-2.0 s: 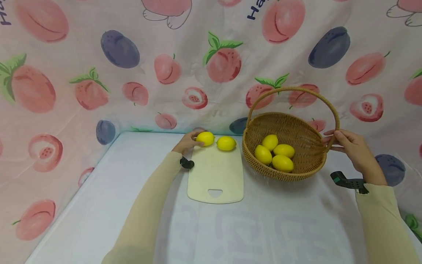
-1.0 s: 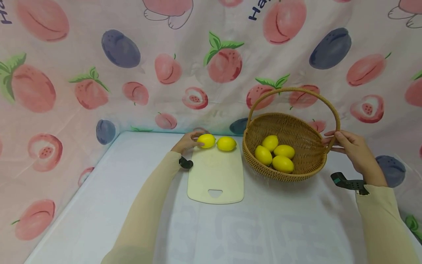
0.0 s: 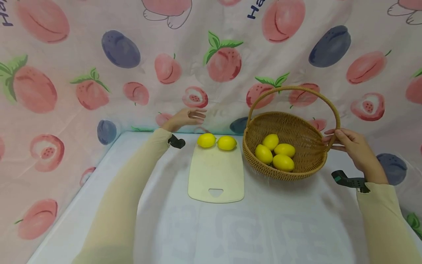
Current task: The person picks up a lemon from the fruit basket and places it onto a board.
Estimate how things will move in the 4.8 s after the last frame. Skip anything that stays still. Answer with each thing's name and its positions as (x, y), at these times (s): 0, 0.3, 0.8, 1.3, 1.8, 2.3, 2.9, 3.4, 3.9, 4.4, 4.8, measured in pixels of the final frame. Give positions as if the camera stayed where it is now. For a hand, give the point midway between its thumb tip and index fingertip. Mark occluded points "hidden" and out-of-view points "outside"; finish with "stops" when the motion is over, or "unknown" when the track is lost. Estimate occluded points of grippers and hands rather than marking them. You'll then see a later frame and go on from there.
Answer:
left hand: (206, 117) (214, 114) (242, 120) (268, 126) (285, 132) (295, 143) (293, 153) (287, 158) (285, 159) (285, 161) (286, 163)

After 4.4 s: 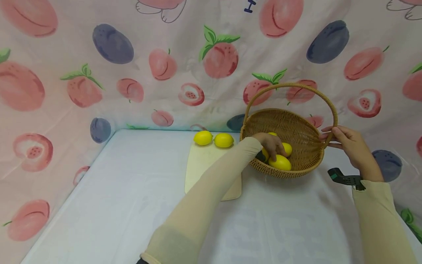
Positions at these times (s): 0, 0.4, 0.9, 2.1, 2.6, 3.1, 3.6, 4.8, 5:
yellow lemon: (280, 163) (280, 164) (282, 164) (286, 163) (286, 162) (286, 162) (289, 157) (290, 130) (285, 130)
left hand: (282, 158) (283, 161) (285, 161) (289, 161) (290, 159) (289, 160) (292, 153) (291, 129) (286, 129)

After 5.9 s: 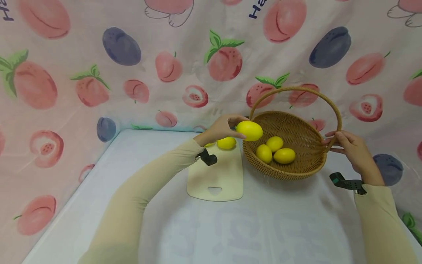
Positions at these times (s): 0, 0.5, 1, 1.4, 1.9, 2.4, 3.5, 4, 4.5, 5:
yellow lemon: (249, 131) (234, 134) (226, 144) (225, 151) stops
left hand: (249, 129) (233, 133) (226, 143) (224, 150) stops

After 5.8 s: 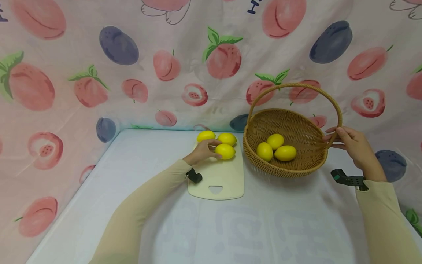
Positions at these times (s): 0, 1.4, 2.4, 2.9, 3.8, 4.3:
left hand: (223, 150) (222, 128) (269, 128) (279, 131) (272, 144) (277, 148)

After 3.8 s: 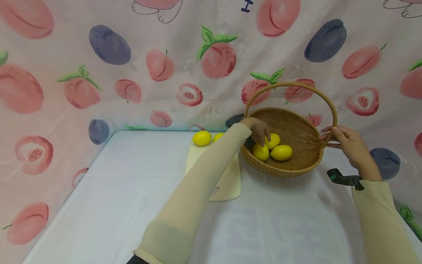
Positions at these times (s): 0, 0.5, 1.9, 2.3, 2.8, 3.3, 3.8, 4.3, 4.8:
yellow lemon: (260, 152) (265, 154) (273, 162) (276, 163) (279, 162) (280, 162) (281, 163) (280, 162) (282, 157)
left hand: (268, 144) (273, 148) (273, 159) (275, 162) (278, 160) (281, 160) (283, 160) (283, 160) (285, 155)

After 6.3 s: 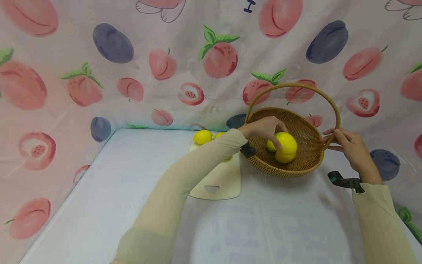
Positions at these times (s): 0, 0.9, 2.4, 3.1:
yellow lemon: (286, 143) (260, 136) (199, 141) (197, 149)
left hand: (285, 143) (260, 135) (200, 140) (198, 148)

